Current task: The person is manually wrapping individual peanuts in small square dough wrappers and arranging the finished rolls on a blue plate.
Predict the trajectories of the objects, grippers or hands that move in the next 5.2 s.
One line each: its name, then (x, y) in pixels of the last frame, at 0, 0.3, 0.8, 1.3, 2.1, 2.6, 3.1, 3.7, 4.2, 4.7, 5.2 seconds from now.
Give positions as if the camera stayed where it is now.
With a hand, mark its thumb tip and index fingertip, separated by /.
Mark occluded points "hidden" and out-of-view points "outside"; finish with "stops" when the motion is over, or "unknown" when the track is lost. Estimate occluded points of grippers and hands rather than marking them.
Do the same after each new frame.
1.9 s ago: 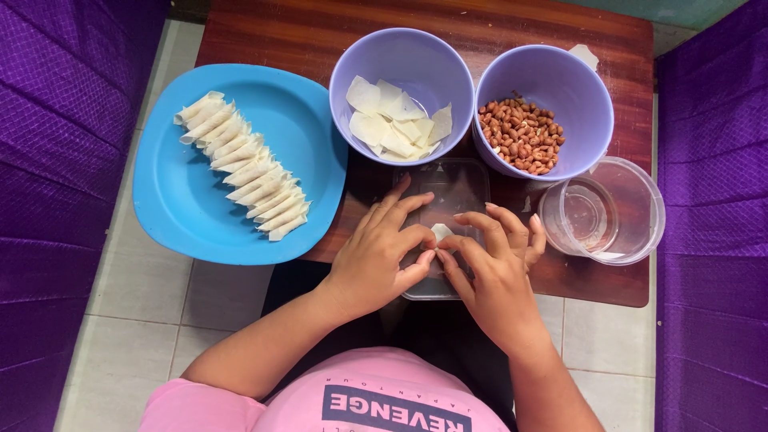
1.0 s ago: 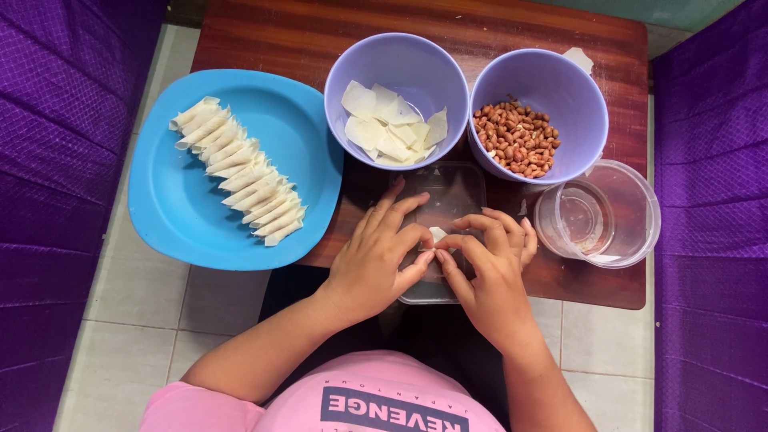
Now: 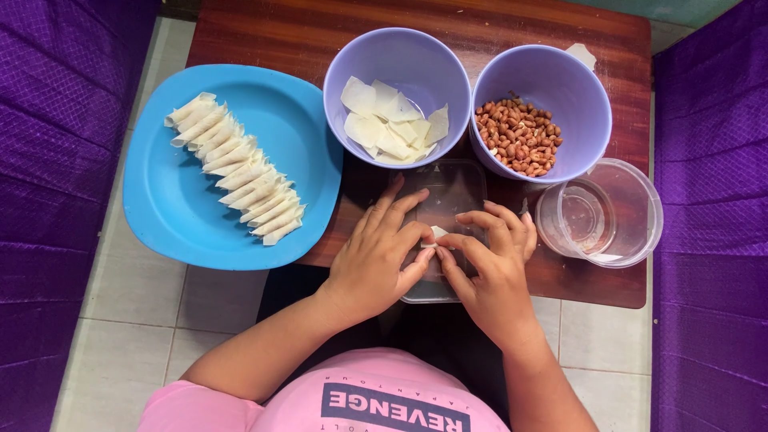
left hand: (429, 254)/(425, 243) (428, 254)/(424, 244) (427, 251)/(424, 237) (426, 246)/(427, 238) (430, 250)/(436, 245) (434, 254)/(443, 242) (430, 252)/(439, 241) (431, 250)/(440, 238) (432, 247)/(441, 237) (429, 249)/(434, 242) (428, 252)/(431, 247)
right hand: (440, 250)/(444, 245) (439, 251)/(442, 244) (440, 245)/(441, 240) (439, 244)/(443, 240) (440, 247)/(443, 240) (509, 256)/(513, 245) (587, 252)/(593, 240) (575, 240)/(591, 256) (592, 249)/(599, 235) (452, 254)/(446, 226) (447, 255)/(438, 237)

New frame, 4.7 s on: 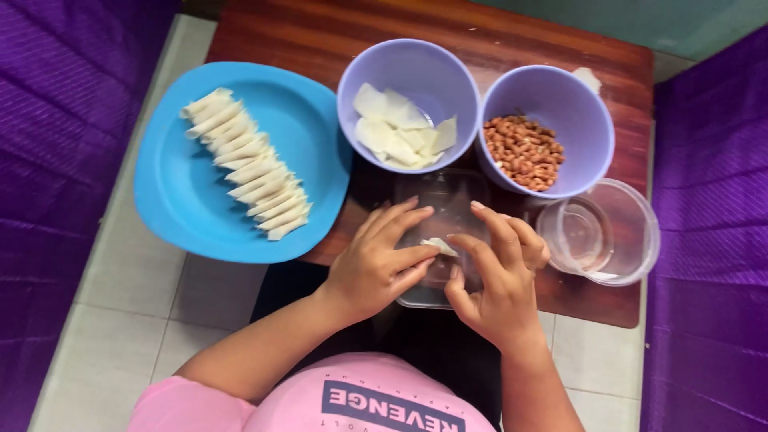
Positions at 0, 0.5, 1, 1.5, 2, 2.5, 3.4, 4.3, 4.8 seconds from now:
left hand: (432, 258)/(438, 252) (431, 261)/(434, 256) (433, 261)/(433, 258) (433, 260)/(435, 257) (434, 260)/(437, 256) (433, 256)/(435, 244) (434, 243)/(431, 239) (439, 247)/(435, 236) (442, 248)/(435, 243)
right hand: (455, 264)/(451, 236) (450, 265)/(442, 247) (445, 269)/(437, 247) (446, 264)/(445, 246) (444, 263)/(446, 247) (444, 250)/(448, 246) (447, 243)/(448, 239) stops

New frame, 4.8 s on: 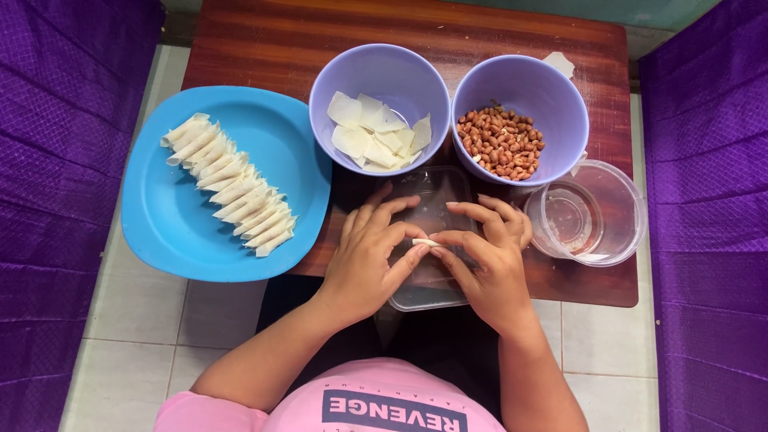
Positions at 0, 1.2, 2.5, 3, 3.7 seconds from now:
small white dough wrapper: (425, 242) (421, 246) (416, 258) (275, 255) (180, 147)
left hand: (428, 249)/(421, 244) (427, 250)/(418, 251) (413, 267)/(410, 249) (269, 270)/(265, 255) (174, 156)/(180, 150)
right hand: (434, 246)/(434, 239) (432, 250)/(435, 242) (428, 259)/(425, 251) (293, 258)/(280, 247) (188, 145)/(181, 143)

